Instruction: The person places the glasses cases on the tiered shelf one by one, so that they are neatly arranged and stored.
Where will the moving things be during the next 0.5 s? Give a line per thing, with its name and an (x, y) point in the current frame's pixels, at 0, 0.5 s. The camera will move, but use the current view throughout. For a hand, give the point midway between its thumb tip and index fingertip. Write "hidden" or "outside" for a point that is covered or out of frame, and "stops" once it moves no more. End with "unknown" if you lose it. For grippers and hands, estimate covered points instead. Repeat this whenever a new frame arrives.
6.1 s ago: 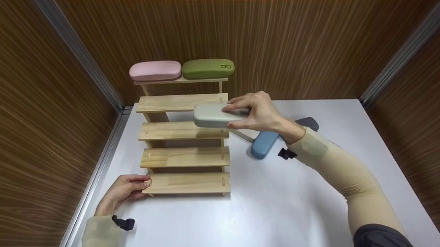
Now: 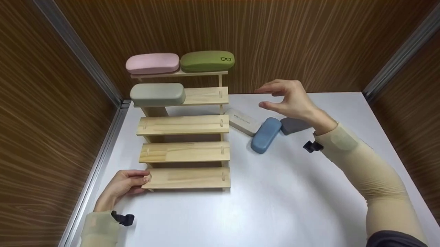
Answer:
right hand: (262, 97) (278, 101)

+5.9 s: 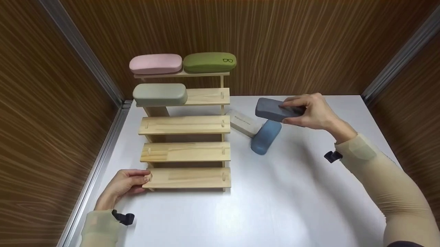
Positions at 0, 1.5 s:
dark gray glasses case: (280, 111) (238, 96)
right hand: (286, 112) (244, 96)

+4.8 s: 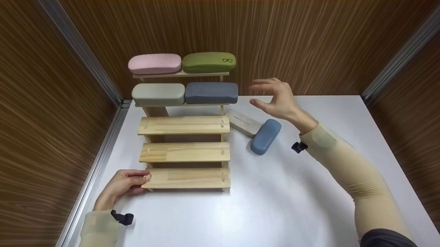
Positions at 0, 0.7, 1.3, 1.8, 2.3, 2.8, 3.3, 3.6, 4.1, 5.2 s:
right hand: (254, 94) (271, 116) (270, 134) (269, 137) (271, 139) (273, 140) (273, 141) (272, 143) (274, 141) (267, 137)

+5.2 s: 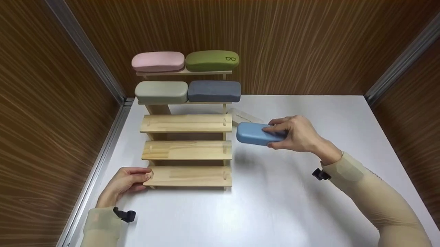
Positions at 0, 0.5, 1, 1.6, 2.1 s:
blue glasses case: (262, 134) (250, 129) (231, 124) (208, 123) (188, 121)
right hand: (270, 136) (258, 130) (239, 125) (216, 125) (195, 123)

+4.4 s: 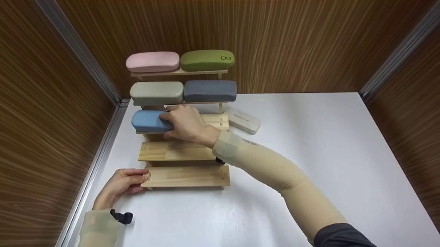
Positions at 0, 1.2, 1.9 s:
right hand: (167, 127) (218, 120) (257, 117)

